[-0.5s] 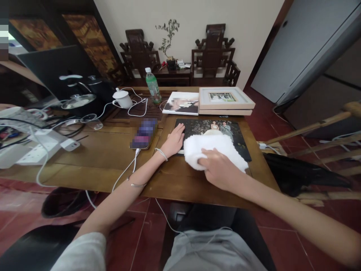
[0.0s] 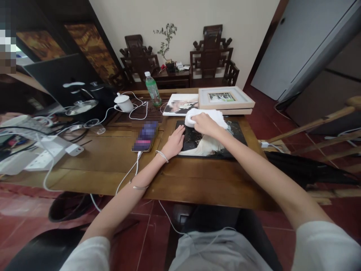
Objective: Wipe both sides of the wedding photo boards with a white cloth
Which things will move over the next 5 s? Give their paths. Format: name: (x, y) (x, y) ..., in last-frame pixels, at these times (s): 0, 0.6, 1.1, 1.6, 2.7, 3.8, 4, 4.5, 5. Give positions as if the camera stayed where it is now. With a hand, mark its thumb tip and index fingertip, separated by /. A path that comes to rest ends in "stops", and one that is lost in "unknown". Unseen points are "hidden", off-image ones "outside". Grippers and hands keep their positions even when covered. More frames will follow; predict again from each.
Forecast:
white cloth: (205, 118) (211, 149) (200, 135) (220, 127) (239, 127) (248, 147) (248, 156) (230, 119) (247, 156)
left hand: (183, 135)/(187, 128) (184, 136)/(187, 129) (176, 125)/(181, 121) (188, 135)/(190, 128) stops
right hand: (199, 124)/(193, 125) (209, 162)/(199, 164) (196, 148)/(189, 152) (219, 137)/(214, 140) (244, 140)/(237, 144) (252, 163)/(246, 167) (254, 175)/(248, 180) (235, 124)/(231, 125) (253, 172)/(246, 176)

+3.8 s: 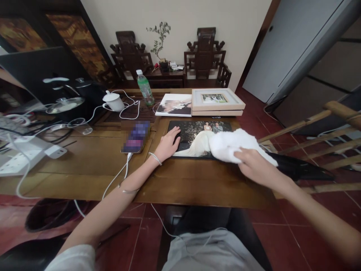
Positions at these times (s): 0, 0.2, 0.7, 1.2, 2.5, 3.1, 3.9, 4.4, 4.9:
white cloth: (238, 147) (238, 156) (222, 120) (238, 156) (213, 123) (217, 154) (211, 150) (203, 121) (211, 156)
right hand: (242, 163)/(236, 167) (243, 174)/(238, 179) (226, 124)/(223, 126) (243, 171)/(237, 176) (212, 131)/(208, 134) (220, 171)/(210, 174) (211, 165)/(201, 167) (200, 128)/(195, 131) (212, 171)/(201, 174)

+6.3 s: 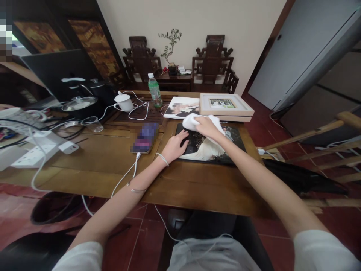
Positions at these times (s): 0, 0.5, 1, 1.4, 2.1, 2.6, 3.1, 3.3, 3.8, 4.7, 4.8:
white cloth: (202, 123) (224, 125) (240, 161) (232, 128) (242, 153) (235, 132) (239, 150) (233, 133) (242, 156) (239, 147) (242, 157)
right hand: (199, 127)/(194, 129) (224, 130)/(219, 132) (246, 181)/(239, 184) (235, 137)/(236, 136) (246, 168)/(245, 172) (236, 142)/(237, 142) (244, 165)/(244, 167) (234, 141)/(236, 140) (247, 173)/(243, 177) (242, 162)/(240, 165) (248, 175)/(244, 179)

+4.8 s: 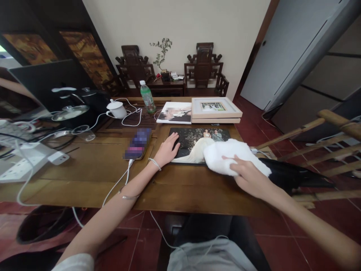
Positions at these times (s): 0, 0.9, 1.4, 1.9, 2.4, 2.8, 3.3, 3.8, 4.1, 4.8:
white cloth: (232, 157) (227, 138) (226, 146) (224, 137) (225, 147) (224, 129) (229, 157) (222, 129) (220, 160) (207, 127)
right hand: (240, 174)/(235, 179) (230, 147)/(230, 147) (230, 156)/(232, 156) (224, 147)/(223, 149) (229, 158)/(231, 158) (224, 136)/(223, 136) (235, 171)/(235, 174) (219, 135)/(216, 138) (222, 178)/(213, 182) (203, 132)/(198, 134)

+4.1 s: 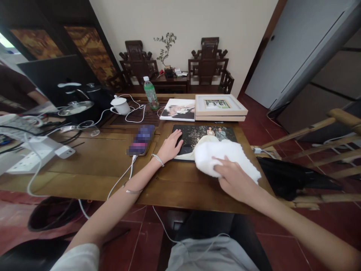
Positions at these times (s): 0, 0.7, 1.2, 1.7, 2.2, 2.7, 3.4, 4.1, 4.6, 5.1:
white cloth: (223, 158) (210, 125) (209, 155) (204, 125) (212, 153) (194, 134) (217, 129) (220, 126) (239, 164) (228, 127)
left hand: (182, 140)/(184, 133) (182, 140)/(184, 133) (182, 140)/(184, 133) (178, 139)/(184, 132) (178, 140)/(184, 133) (172, 129)/(177, 123) (182, 138)/(184, 132) stops
right hand: (225, 176)/(216, 180) (206, 129)/(202, 132) (209, 167)/(201, 170) (199, 129)/(194, 132) (211, 166)/(204, 170) (187, 144)/(180, 146) (213, 135)/(209, 138) (217, 130)/(212, 132) (243, 182)/(234, 185) (230, 134)/(228, 137)

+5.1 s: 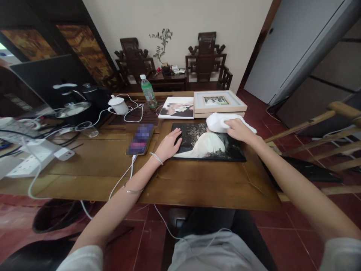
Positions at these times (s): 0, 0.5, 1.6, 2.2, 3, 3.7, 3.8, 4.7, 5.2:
white cloth: (228, 123) (238, 157) (234, 157) (218, 128) (212, 123) (212, 149) (209, 139) (211, 149) (196, 133)
left hand: (182, 139)/(184, 133) (183, 139)/(184, 133) (182, 139)/(183, 133) (182, 139)/(183, 133) (182, 139)/(183, 133) (182, 139)/(184, 132) (182, 139)/(184, 132) (182, 139)/(184, 132) (173, 127)/(178, 122)
right hand: (230, 131)/(228, 134) (244, 173)/(237, 180) (239, 172)/(231, 176) (218, 137)/(215, 139) (209, 128)/(207, 131) (211, 162)/(205, 166) (207, 149)/(203, 153) (211, 162)/(204, 165) (189, 143)/(183, 145)

